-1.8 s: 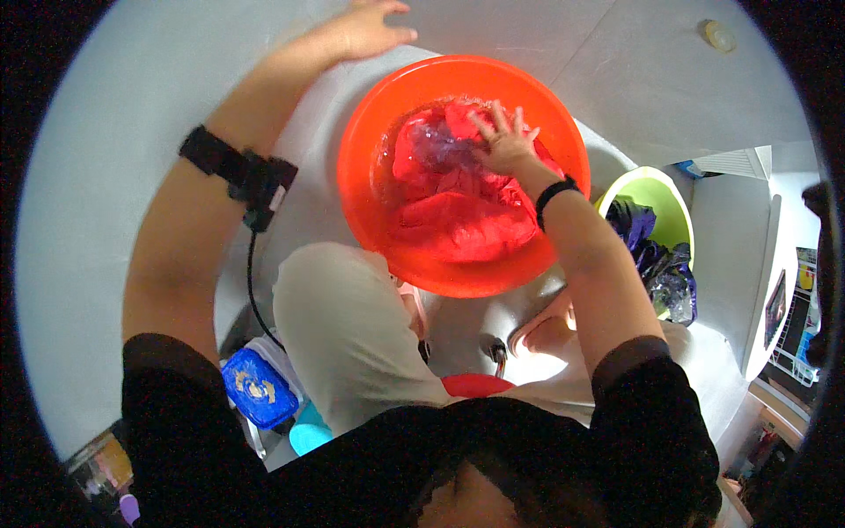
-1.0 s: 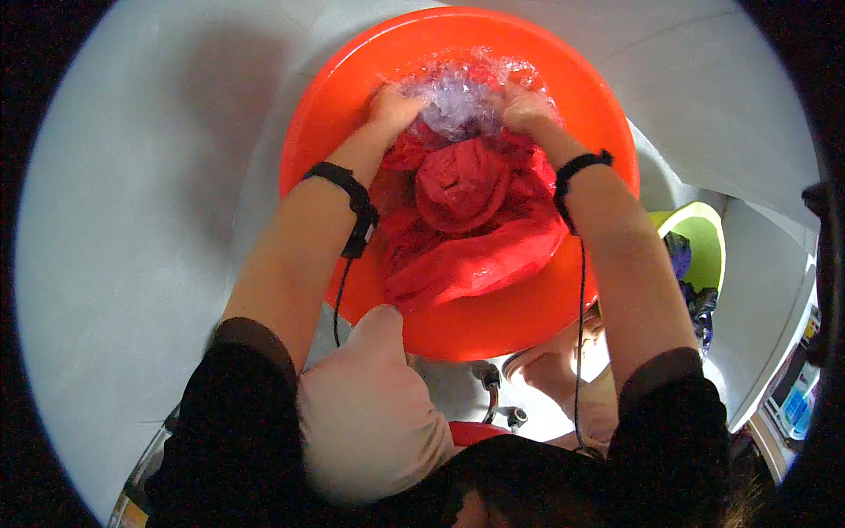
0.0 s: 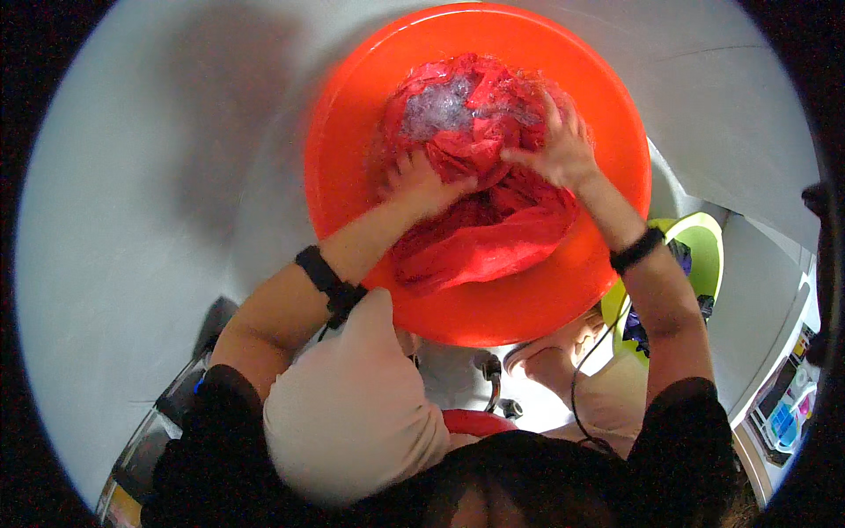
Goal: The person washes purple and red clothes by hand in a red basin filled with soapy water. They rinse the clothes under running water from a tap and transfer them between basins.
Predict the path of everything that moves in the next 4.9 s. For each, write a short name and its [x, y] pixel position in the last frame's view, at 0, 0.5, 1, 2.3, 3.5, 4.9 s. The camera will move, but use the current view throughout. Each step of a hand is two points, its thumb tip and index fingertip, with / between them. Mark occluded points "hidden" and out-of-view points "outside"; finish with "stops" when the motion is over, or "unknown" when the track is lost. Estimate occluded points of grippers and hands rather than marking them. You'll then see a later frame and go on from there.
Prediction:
red raincoat with clear plastic panel: [478, 178] [483, 198] [505, 184] [498, 160] [496, 146] [473, 166]
left hand: [470, 181]/[424, 144] [396, 150]/[390, 131] [455, 189]/[450, 124] [440, 237]/[442, 182] [448, 250]/[465, 180] [495, 169]/[481, 128]
right hand: [512, 152]/[545, 107] [612, 180]/[613, 154] [540, 235]/[567, 169] [495, 244]/[475, 199] [529, 202]/[505, 173] [509, 175]/[504, 152]

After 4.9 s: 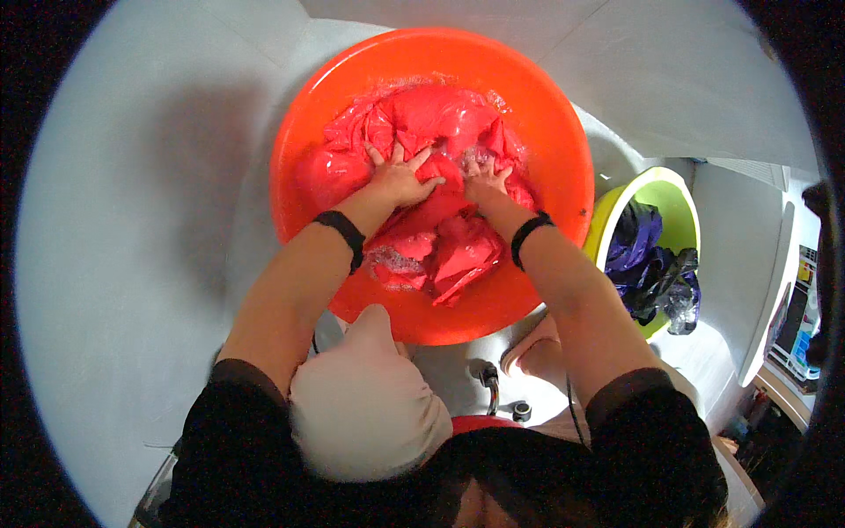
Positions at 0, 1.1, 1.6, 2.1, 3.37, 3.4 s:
left hand: [442, 183]/[424, 148] [415, 143]/[403, 115] [412, 120]/[403, 113] [394, 91]/[418, 111] [420, 118]/[409, 100] [416, 127]/[405, 107]
right hand: [462, 186]/[454, 165] [487, 137]/[498, 106] [475, 122]/[485, 120] [428, 130]/[449, 116] [452, 120]/[451, 110] [458, 134]/[452, 118]

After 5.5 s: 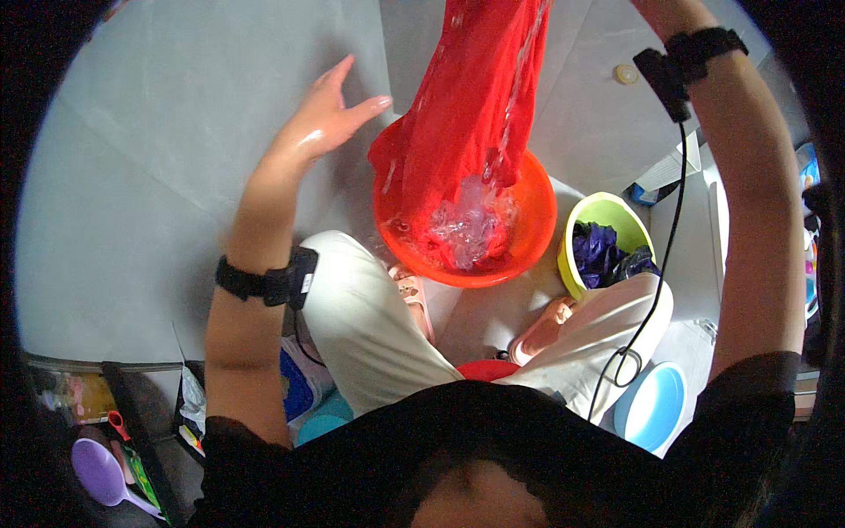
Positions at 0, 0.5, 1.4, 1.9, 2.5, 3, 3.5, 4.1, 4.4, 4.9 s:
red raincoat with clear plastic panel: hidden [451, 169] [461, 108] [474, 146] [466, 214] [463, 223] [464, 223] [492, 152] [497, 129] [491, 221]
left hand: [391, 105]/[349, 63] [447, 106]/[452, 103] [334, 52]/[366, 29] [391, 93]/[394, 89] [443, 231]/[440, 203] [438, 221]/[440, 207] [432, 212]/[441, 207] [467, 113]/[458, 83] [475, 44]/[463, 18] [462, 241]/[441, 164]

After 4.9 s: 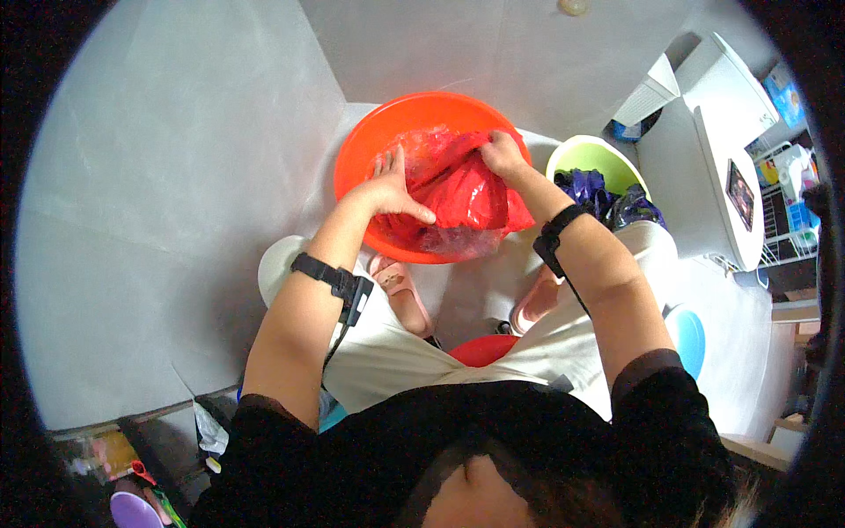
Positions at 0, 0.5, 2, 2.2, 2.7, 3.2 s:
red raincoat with clear plastic panel: [459, 191] [415, 104] [466, 104] [475, 107] [451, 88] [466, 102]
left hand: [429, 220]/[393, 145] [420, 145]/[360, 103] [419, 105]/[424, 134] [411, 112]/[440, 128] [402, 94]/[413, 92] [435, 108]/[444, 98]
right hand: [480, 143]/[477, 139] [388, 18]/[366, 24] [524, 106]/[511, 100] [511, 107]/[494, 99] [501, 152]/[501, 138] [523, 117]/[484, 113]

